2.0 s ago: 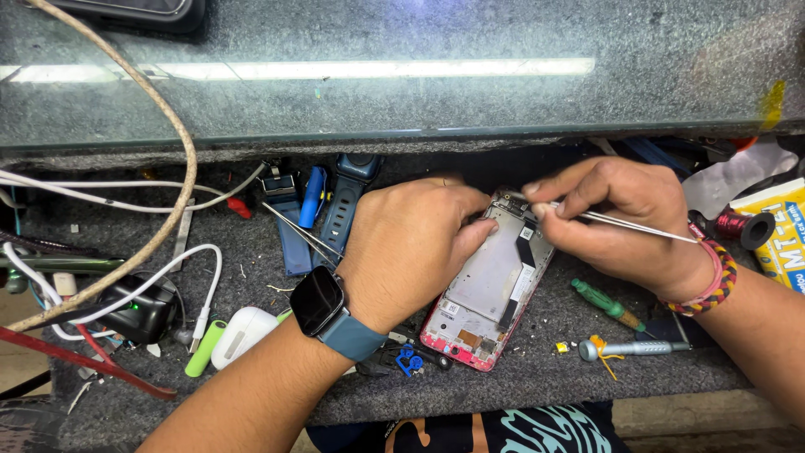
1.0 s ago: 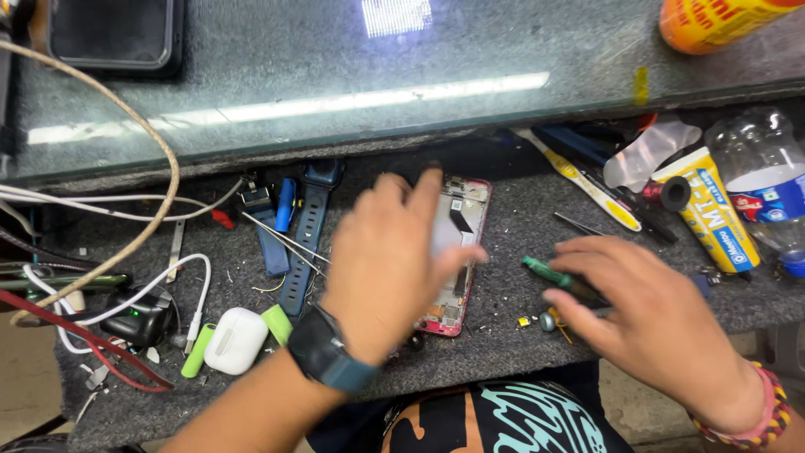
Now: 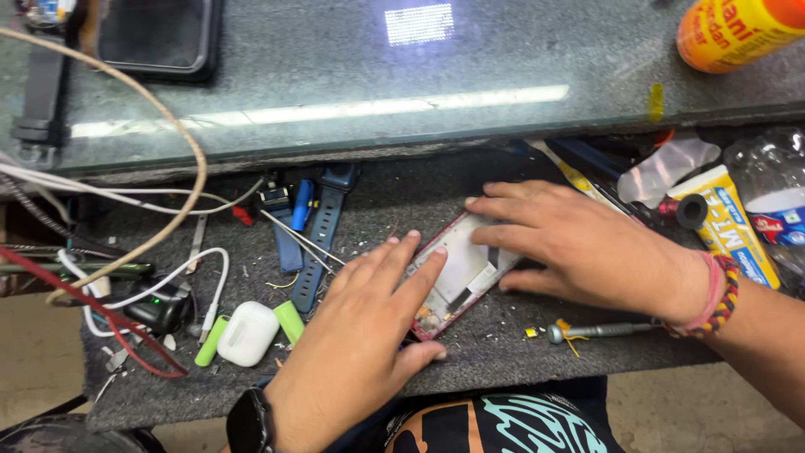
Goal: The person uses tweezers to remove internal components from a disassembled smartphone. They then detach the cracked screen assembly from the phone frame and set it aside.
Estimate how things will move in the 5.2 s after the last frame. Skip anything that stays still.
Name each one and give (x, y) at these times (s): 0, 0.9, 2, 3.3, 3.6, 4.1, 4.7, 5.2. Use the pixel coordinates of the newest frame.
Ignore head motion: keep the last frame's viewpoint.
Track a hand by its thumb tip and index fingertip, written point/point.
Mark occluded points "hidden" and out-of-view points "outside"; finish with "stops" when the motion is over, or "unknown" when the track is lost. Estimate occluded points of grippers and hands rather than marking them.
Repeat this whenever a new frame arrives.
red phone frame: (463, 271) (455, 223) (500, 221) (469, 283) (453, 281) (439, 279) (418, 243) (415, 237)
cracked black phone screen: hidden (458, 229) (537, 221) (631, 267) (653, 249) (659, 238) (671, 169) (664, 155)
left hand: (440, 352)/(434, 253) (410, 282)/(413, 231) (470, 358)/(407, 155) (518, 363)/(466, 198) (502, 366)/(445, 197) (495, 379)/(413, 199) (443, 324)/(398, 152) (408, 277)/(402, 132)
right hand: (510, 290)/(481, 234) (515, 245)/(501, 214) (590, 203)/(562, 205) (544, 313)/(548, 181) (566, 309)/(566, 176) (598, 304)/(606, 163) (672, 267)/(596, 146) (708, 230)/(579, 151)

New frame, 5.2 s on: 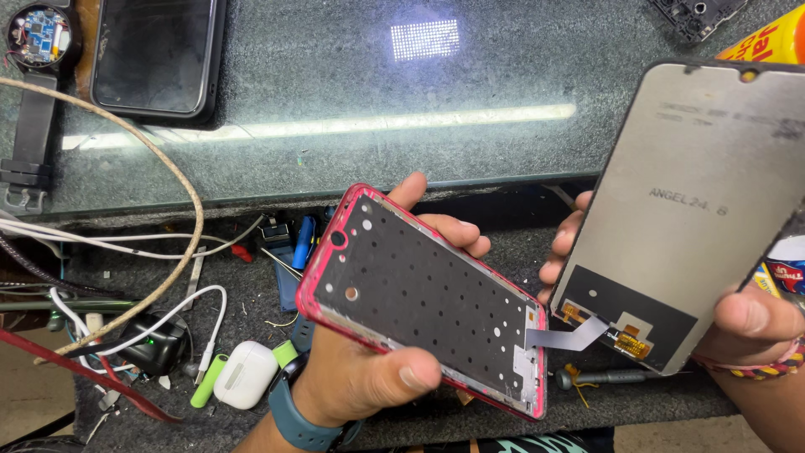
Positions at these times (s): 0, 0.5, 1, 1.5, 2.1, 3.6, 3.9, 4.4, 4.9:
red phone frame: (425, 299) (424, 293) (450, 295) (460, 268) (468, 297) (506, 306) (495, 301) (506, 308) (501, 320)
cracked black phone screen: (679, 214) (613, 224) (605, 241) (486, 270) (473, 293) (506, 295) (496, 288) (504, 294) (501, 305)
metal tweezers: hidden hidden hidden hidden hidden (654, 322) (654, 322) (630, 304) (679, 270)
left hand: (424, 365)/(411, 177) (403, 297)/(410, 183) (472, 355)/(432, 193) (482, 297)/(496, 221) (441, 238)/(480, 239) (414, 325)/(403, 309) (397, 311)/(384, 297) (402, 315)/(391, 304) (419, 337)/(408, 324)
right hand: (729, 303)/(589, 197) (695, 269)/(550, 204) (638, 340)/(544, 232) (523, 381)/(535, 251) (572, 358)/(531, 281) (674, 236)/(676, 235) (642, 308)/(650, 274) (632, 311)/(634, 277) (688, 221)/(673, 246)

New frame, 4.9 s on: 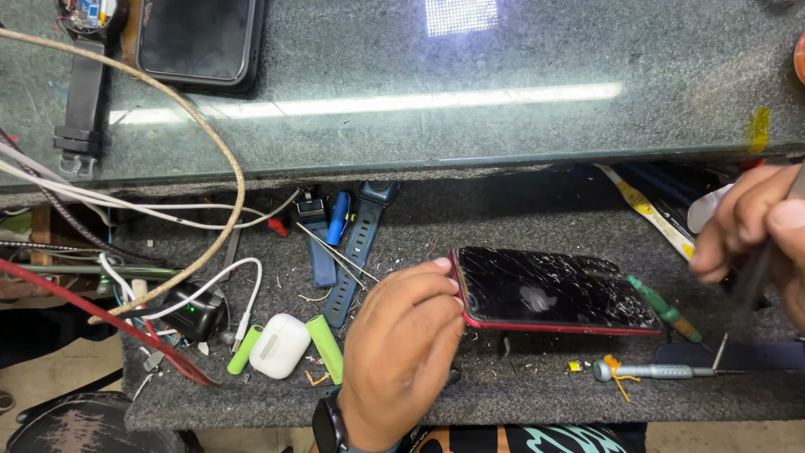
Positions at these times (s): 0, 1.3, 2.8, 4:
red phone frame: (553, 305) (560, 315) (552, 333) (552, 332)
cracked black phone screen: (553, 288) (571, 309) (565, 311) (562, 309)
metal tweezers: (762, 258) (633, 275) (611, 233) (611, 232)
left hand: (463, 318)/(454, 304) (485, 351)/(491, 331) (492, 363)/(483, 357) (486, 367)/(483, 353)
right hand: (763, 209)/(741, 236) (599, 368)/(625, 278) (566, 259)/(612, 253) (564, 254)/(607, 249)

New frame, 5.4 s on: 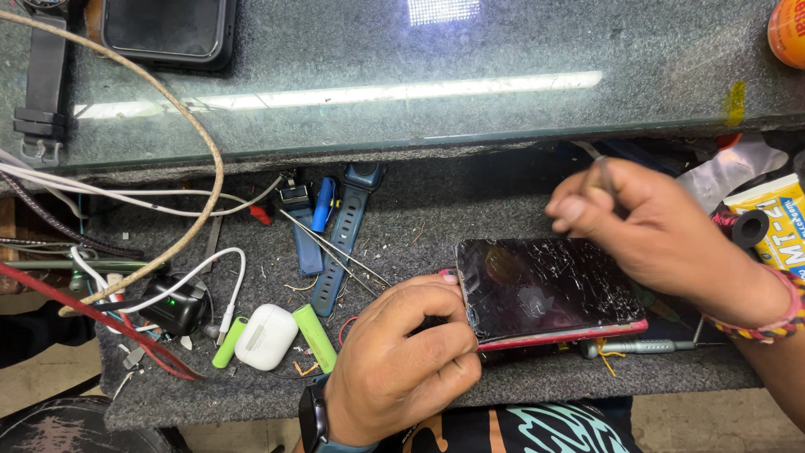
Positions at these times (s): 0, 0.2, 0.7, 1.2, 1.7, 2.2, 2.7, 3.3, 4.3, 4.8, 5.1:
cracked black phone screen: (548, 289) (546, 287) (541, 286) (544, 288) (544, 284) (545, 282) (549, 279) (552, 281) (536, 278) (540, 272) (541, 269)
metal tweezers: (599, 189) (639, 235) (674, 287) (645, 383) (643, 385) (631, 391) (630, 394) (614, 403) (691, 275) (656, 371) (656, 388)
left hand: (477, 349)/(467, 334) (474, 349)/(463, 334) (472, 344)/(463, 333) (479, 357)/(468, 340) (484, 357)/(470, 342) (486, 365)/(474, 346) (486, 366)/(476, 344) (491, 373)/(479, 352) (476, 346)/(468, 337) (476, 347)/(470, 334) (477, 353)/(470, 338)
right hand: (572, 202)/(586, 211) (726, 171)/(677, 212) (638, 310)/(662, 268) (626, 399)/(626, 381) (596, 387)/(619, 375) (573, 384)/(601, 376) (564, 380)/(598, 371) (590, 412)/(592, 395) (672, 285)/(695, 248) (584, 359)/(615, 352) (585, 364)/(609, 367)

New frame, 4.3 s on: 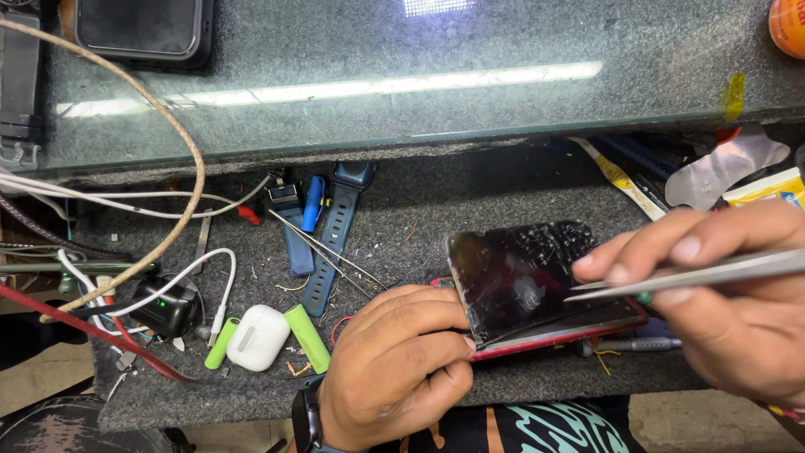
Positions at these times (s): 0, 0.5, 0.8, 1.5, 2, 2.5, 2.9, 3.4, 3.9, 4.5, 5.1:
red phone frame: (538, 321) (533, 321) (534, 323) (531, 324) (531, 324) (530, 322) (529, 320) (527, 318) (521, 312) (515, 316) (522, 307)
cracked black phone screen: (531, 279) (535, 274) (536, 270) (529, 272) (520, 269) (520, 266) (519, 265) (519, 265) (504, 253) (511, 273) (519, 270)
metal tweezers: (689, 277) (654, 377) (653, 394) (680, 370) (679, 363) (680, 387) (689, 376) (703, 350) (672, 222) (589, 210) (589, 210)
left hand: (470, 349)/(461, 341) (470, 350)/(464, 338) (471, 356)/(464, 342) (470, 356)/(462, 342) (466, 355)/(462, 342) (470, 356)/(479, 325) (468, 361)/(479, 329) (462, 362)/(470, 333) (439, 353)/(452, 324) (451, 367)/(467, 351) (434, 347)/(454, 327)
right hand: (670, 285)/(693, 248) (580, 361)/(611, 356) (581, 366)/(605, 370) (607, 357)/(626, 349) (586, 343)/(619, 332) (588, 361)/(590, 341) (585, 345)/(594, 329) (635, 332)/(630, 320) (683, 240)/(658, 207) (560, 332)/(540, 207) (556, 324)/(533, 204)

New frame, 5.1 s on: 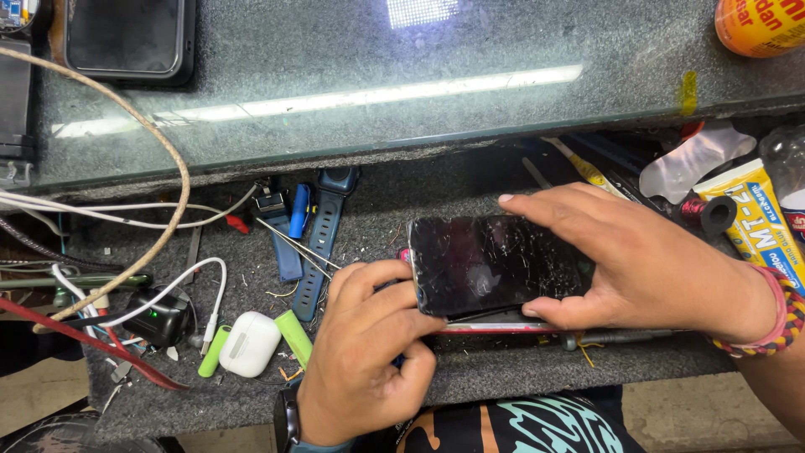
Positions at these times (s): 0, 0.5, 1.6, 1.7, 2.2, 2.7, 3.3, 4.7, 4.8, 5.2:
red phone frame: (501, 299) (496, 291) (481, 287) (480, 288) (479, 284) (476, 270) (475, 262) stops
cracked black phone screen: (497, 264) (494, 256) (481, 271) (480, 271) (476, 275) (479, 291) (478, 302) (484, 310) (484, 310) (476, 309)
left hand: (418, 343)/(435, 321) (414, 307)/(399, 285) (462, 324)/(420, 227) (463, 324)/(419, 228) (454, 323)/(419, 232) (438, 333)/(429, 240) (435, 330)/(456, 253) (432, 332)/(479, 267) (435, 329)/(459, 243) (429, 340)/(401, 230)
right hand: (537, 316)/(507, 200) (520, 317)/(512, 202) (542, 320)/(510, 206) (543, 320)/(509, 210) (549, 312)/(510, 215) (569, 301)/(520, 209) (565, 271)/(545, 259) (549, 300)/(523, 272) (549, 295)/(528, 266) (552, 283)/(532, 262)

